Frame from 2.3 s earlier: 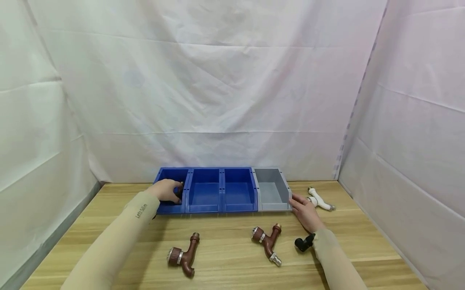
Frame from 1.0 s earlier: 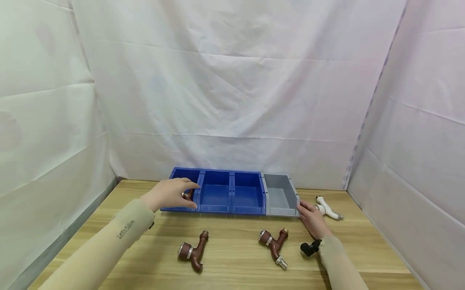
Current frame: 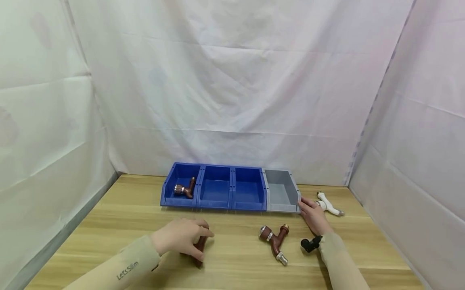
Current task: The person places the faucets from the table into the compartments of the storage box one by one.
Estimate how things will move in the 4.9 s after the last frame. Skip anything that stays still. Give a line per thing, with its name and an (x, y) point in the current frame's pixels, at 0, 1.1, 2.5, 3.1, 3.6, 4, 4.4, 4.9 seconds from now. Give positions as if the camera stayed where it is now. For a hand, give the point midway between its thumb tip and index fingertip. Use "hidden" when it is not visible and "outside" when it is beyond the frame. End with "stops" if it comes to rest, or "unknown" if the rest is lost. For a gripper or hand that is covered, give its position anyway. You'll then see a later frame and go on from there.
left hand: (208, 251) (205, 264) (205, 267) (204, 267) (212, 259) stops

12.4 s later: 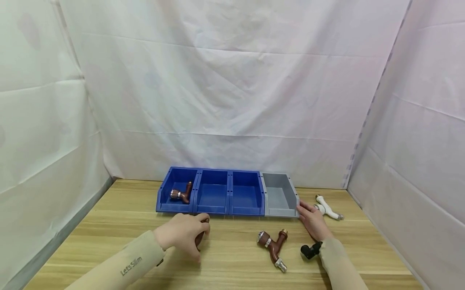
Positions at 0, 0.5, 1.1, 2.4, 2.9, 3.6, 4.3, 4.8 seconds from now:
brown faucet with chrome ring: (199, 238) (200, 233) (201, 229) (206, 222) (208, 219) (208, 216) (211, 212) (210, 210)
left hand: (202, 252) (203, 246) (204, 243) (209, 235) (210, 233) (214, 226) (219, 218) (217, 218)

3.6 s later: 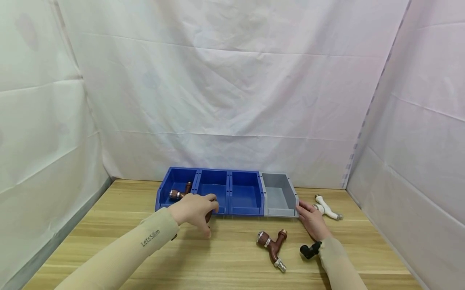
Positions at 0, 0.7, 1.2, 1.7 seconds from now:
left hand: (214, 227) (219, 218) stops

